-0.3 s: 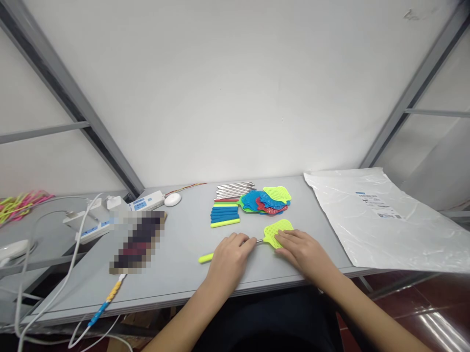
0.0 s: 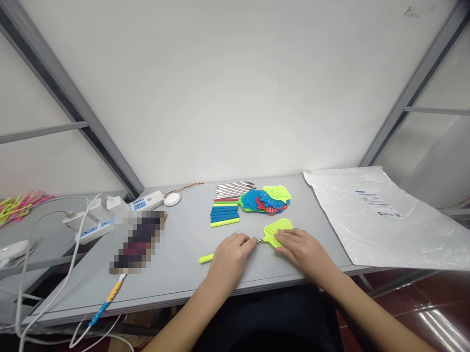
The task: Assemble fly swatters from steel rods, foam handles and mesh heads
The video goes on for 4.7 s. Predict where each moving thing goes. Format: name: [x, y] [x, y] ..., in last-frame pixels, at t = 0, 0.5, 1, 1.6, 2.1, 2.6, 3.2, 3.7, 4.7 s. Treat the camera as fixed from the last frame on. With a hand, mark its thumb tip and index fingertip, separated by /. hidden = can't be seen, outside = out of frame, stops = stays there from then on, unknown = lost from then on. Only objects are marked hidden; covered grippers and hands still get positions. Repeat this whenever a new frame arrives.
telescopic steel rod with neon yellow handle: [231, 249] [231, 247] [240, 236] [242, 236] [245, 231] [247, 234] [248, 235] [249, 229] [247, 229]
neon yellow mesh swatter head: [279, 233] [279, 232] [284, 226] [289, 229] [289, 228] [291, 229] [292, 229] [293, 220] [295, 215]
left hand: [247, 246]/[256, 241] [249, 243]/[255, 240] [258, 235]/[260, 239] [262, 235]/[264, 236] [251, 232]/[240, 237] [253, 236]/[241, 241] [255, 235]/[243, 242] [252, 230]/[247, 232] [247, 229]/[246, 236]
right hand: [278, 248]/[272, 237] [274, 248]/[272, 238] [284, 235]/[278, 231] [285, 236]/[277, 232] [285, 233]/[279, 228] [290, 235]/[279, 231] [289, 235]/[280, 232] [281, 236]/[278, 222] [300, 219]/[306, 202]

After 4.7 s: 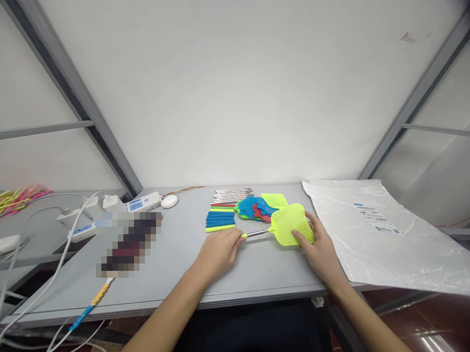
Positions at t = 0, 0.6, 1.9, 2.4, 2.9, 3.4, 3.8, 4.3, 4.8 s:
telescopic steel rod with neon yellow handle: [242, 237] [241, 237] [243, 245] [243, 246] [237, 244] [237, 235] [243, 234] [248, 233] [242, 238]
neon yellow mesh swatter head: [292, 225] [290, 226] [299, 240] [300, 239] [298, 231] [303, 225] [309, 221] [328, 223] [323, 233]
left hand: [242, 237]/[241, 243] [245, 238]/[242, 242] [253, 247]/[258, 243] [252, 246]/[256, 245] [227, 246]/[229, 246] [229, 238]/[234, 235] [235, 239]/[238, 236] [229, 238]/[232, 236] [236, 238]/[242, 236]
right hand: [296, 230]/[303, 212] [294, 232]/[303, 213] [275, 249]/[265, 243] [280, 246]/[272, 246] [279, 239]/[274, 240] [266, 233]/[254, 231] [260, 232]/[257, 233] [281, 229]/[280, 231] [269, 236]/[269, 237]

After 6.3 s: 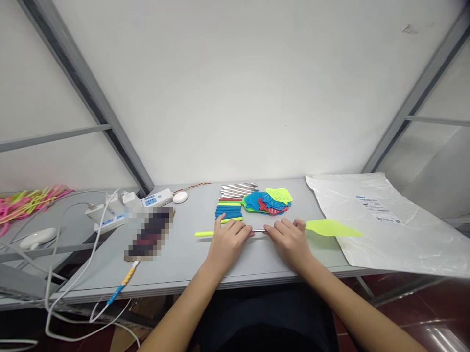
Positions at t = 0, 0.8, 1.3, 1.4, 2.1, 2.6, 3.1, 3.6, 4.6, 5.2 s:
telescopic steel rod with neon yellow handle: [250, 232] [262, 231] [260, 230] [260, 228] [268, 230] [263, 227] [269, 224] [271, 227] [275, 225] [279, 226]
neon yellow mesh swatter head: [330, 228] [346, 228] [342, 227] [344, 226] [359, 232] [357, 229] [362, 212] [368, 223] [370, 219] [384, 217]
left hand: [250, 232]/[250, 232] [248, 233]/[250, 231] [247, 230]/[247, 229] [243, 229]/[245, 228] [251, 231]/[250, 231] [239, 228]/[238, 228] [242, 228]/[243, 226] [244, 230]/[246, 228] [244, 229]/[245, 226] [252, 231]/[250, 231]
right hand: [273, 228]/[268, 230] [272, 228]/[270, 231] [272, 227]/[272, 228] [276, 225]/[275, 227] [267, 229]/[264, 230] [273, 226]/[273, 226] [285, 220]/[279, 221] [272, 227]/[273, 227] [275, 225]/[274, 225] [278, 228]/[270, 228]

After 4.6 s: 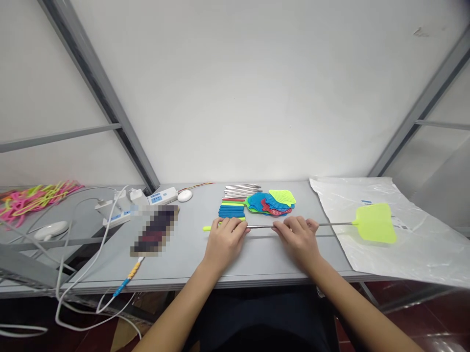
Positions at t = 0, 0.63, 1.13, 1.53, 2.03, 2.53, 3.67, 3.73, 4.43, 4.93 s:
telescopic steel rod with neon yellow handle: [278, 226] [282, 227] [282, 230] [277, 232] [276, 231] [279, 234] [282, 224] [283, 222] [286, 226] [299, 229]
neon yellow mesh swatter head: [375, 223] [390, 221] [386, 217] [376, 212] [374, 213] [378, 234] [414, 215] [411, 211] [411, 217] [424, 216]
left hand: [246, 229]/[248, 226] [254, 231]/[253, 231] [261, 234]/[260, 233] [264, 237]/[260, 238] [260, 235]/[257, 235] [260, 235]/[257, 235] [241, 228]/[238, 229] [240, 227]/[239, 228] [244, 231]/[241, 232] [252, 236]/[247, 236]
right hand: [278, 226]/[277, 226] [280, 229]/[272, 228] [274, 232]/[271, 231] [272, 234]/[267, 234] [276, 231]/[275, 232] [269, 235]/[265, 232] [296, 222]/[293, 223] [294, 222]/[291, 222] [281, 226]/[280, 228] [269, 234]/[271, 232]

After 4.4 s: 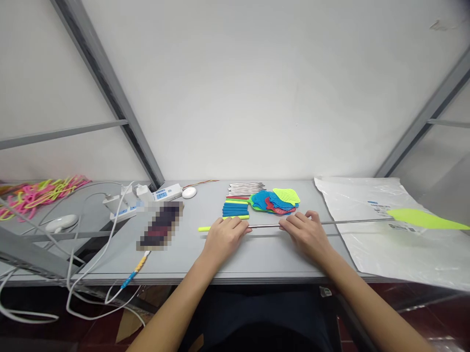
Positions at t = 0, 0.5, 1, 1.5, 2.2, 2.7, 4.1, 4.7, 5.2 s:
telescopic steel rod with neon yellow handle: [291, 225] [304, 228] [311, 221] [325, 227] [325, 233] [287, 224] [288, 222] [286, 222] [303, 224]
neon yellow mesh swatter head: [424, 219] [438, 218] [442, 208] [450, 213] [469, 242] [454, 233] [425, 209] [424, 210] [426, 214]
left hand: [249, 229]/[246, 229] [257, 234]/[252, 233] [245, 227]/[239, 229] [253, 234]/[245, 236] [230, 229]/[227, 230] [211, 225]/[210, 220] [218, 233]/[213, 232] [231, 238]/[216, 227] [261, 239]/[247, 230]
right hand: [286, 224]/[285, 226] [274, 232]/[276, 231] [296, 221]/[295, 222] [279, 231]/[282, 231] [283, 230]/[282, 230] [282, 224]/[280, 225] [285, 222]/[284, 221] [287, 222]/[288, 222] [279, 228]/[282, 228]

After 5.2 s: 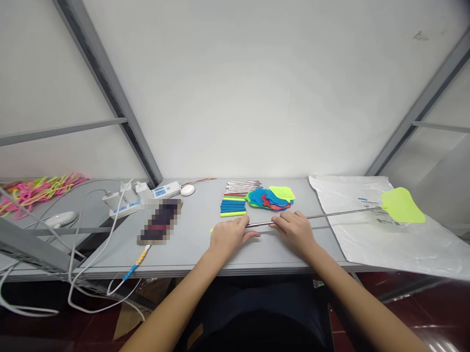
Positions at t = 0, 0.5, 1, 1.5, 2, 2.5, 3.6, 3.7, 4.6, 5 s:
telescopic steel rod with neon yellow handle: [296, 219] [300, 219] [276, 217] [276, 223] [278, 227] [273, 226] [265, 225] [263, 223] [258, 229] [256, 228]
neon yellow mesh swatter head: [402, 206] [406, 204] [375, 212] [372, 224] [366, 223] [353, 220] [337, 218] [334, 214] [322, 226] [317, 224]
left hand: [257, 233]/[243, 226] [264, 230]/[252, 225] [240, 221]/[229, 225] [245, 225]/[234, 228] [257, 232]/[247, 232] [257, 230]/[247, 232] [256, 228]/[246, 231] [254, 226]/[245, 230] [259, 231]/[249, 234] [258, 230]/[248, 233]
right hand: [273, 223]/[276, 223] [272, 223]/[275, 224] [282, 217]/[286, 220] [273, 223]/[280, 226] [267, 229]/[274, 232] [270, 228]/[273, 227] [276, 225]/[280, 226] [283, 221]/[287, 222] [272, 229]/[279, 232] [270, 231]/[271, 226]

